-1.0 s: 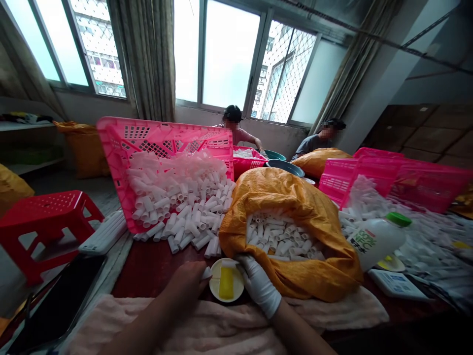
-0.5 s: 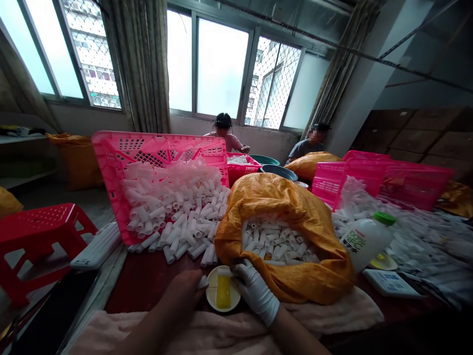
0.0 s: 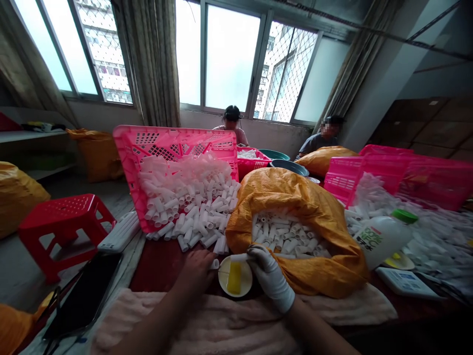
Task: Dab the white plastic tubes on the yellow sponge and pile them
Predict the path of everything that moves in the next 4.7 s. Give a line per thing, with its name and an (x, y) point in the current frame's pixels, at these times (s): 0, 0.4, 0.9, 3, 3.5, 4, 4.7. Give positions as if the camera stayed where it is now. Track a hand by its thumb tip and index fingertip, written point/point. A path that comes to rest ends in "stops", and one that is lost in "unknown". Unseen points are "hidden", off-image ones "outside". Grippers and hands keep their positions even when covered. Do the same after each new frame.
slim white plastic tube: (239, 257) (225, 264) (226, 263) hidden hidden hidden hidden
slim white plastic tube: hidden hidden hidden hidden hidden (268, 219) (241, 254)
left hand: (212, 269)/(216, 262) (219, 275)/(220, 273) (222, 276)/(219, 275) (203, 216)/(199, 202) (185, 236)/(189, 226) (151, 275)/(162, 273) (216, 272)/(214, 279)
right hand: (251, 259)/(248, 253) (235, 266)/(231, 258) (231, 260)/(227, 258) unknown

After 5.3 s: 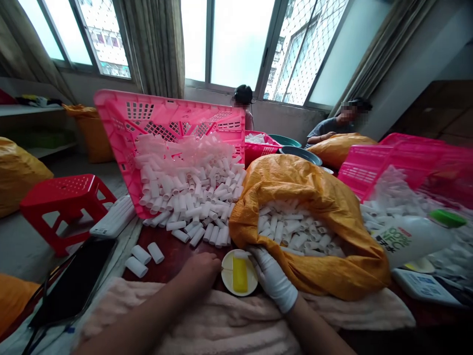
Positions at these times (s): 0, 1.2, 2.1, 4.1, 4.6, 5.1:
left hand: (218, 268)/(217, 273) (222, 268)/(218, 274) (214, 254)/(219, 250) unknown
right hand: (253, 255)/(244, 248) (255, 263)/(246, 258) (259, 245)/(254, 240) (376, 322)/(359, 306) (273, 208)/(268, 210) (270, 264)/(259, 252)

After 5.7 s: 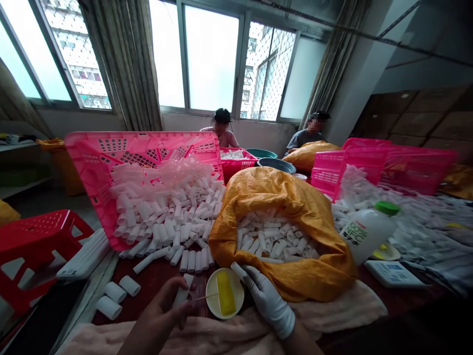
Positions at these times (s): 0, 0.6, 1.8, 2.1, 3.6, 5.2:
short white plastic tube: (183, 289) (200, 283) (201, 281) (200, 282) (199, 285) (208, 331)
slim white plastic tube: (239, 271) (239, 270) (221, 266) hidden (225, 273) hidden
left hand: (184, 289)/(187, 280) (195, 291)/(200, 289) (202, 289)/(204, 284) (203, 288)/(203, 286) (201, 289)/(200, 290) (221, 344)/(222, 340)
right hand: (243, 272)/(235, 263) (242, 270)/(236, 264) (229, 261)/(220, 258) unknown

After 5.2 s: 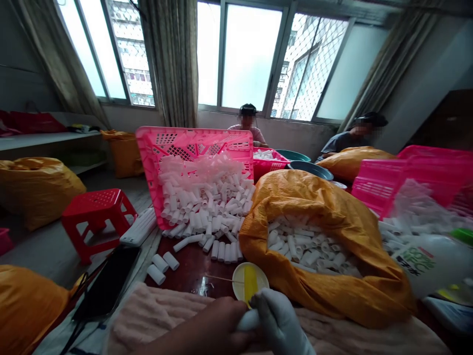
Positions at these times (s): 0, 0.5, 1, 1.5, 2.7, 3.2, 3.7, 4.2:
short white plastic tube: (171, 260) (173, 263) (200, 270) (229, 277) stops
slim white plastic tube: hidden hidden hidden (284, 232) (251, 270) (253, 269) (252, 272) (256, 266)
left hand: (256, 337)/(254, 333) (164, 266)/(175, 261) unknown

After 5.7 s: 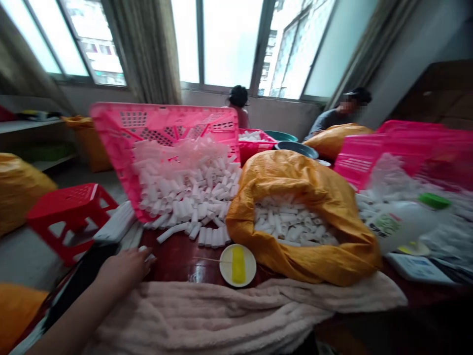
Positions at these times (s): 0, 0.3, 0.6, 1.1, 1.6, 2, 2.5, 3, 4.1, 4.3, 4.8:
short white plastic tube: hidden (153, 246) (162, 247) (214, 260) (218, 258) (218, 257) (218, 259) (219, 257) stops
slim white plastic tube: hidden hidden hidden (252, 251) (246, 242) (243, 244) (240, 248) (240, 251) (241, 259) (241, 261) (240, 267)

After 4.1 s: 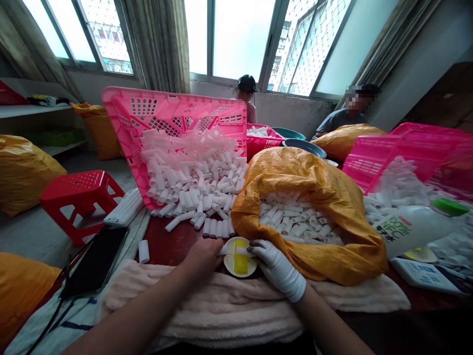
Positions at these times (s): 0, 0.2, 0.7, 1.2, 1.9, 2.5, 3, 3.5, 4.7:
short white plastic tube: (144, 251) (144, 251) (144, 251) (144, 251) (144, 251) (189, 238) (220, 246) (225, 248) (228, 249)
slim white plastic tube: hidden hidden hidden hidden hidden hidden hidden (245, 235) (243, 251)
left hand: (223, 255)/(219, 253) (223, 255)/(219, 253) (223, 254)/(221, 250) (230, 262)/(227, 257) (193, 265)/(205, 255) (190, 242)/(193, 233) (216, 251)/(217, 251) (224, 252)/(221, 251) (225, 252)/(221, 252)
right hand: (254, 255)/(243, 250) (255, 257)/(245, 253) (256, 265)/(250, 262) (244, 256)/(240, 247) unknown

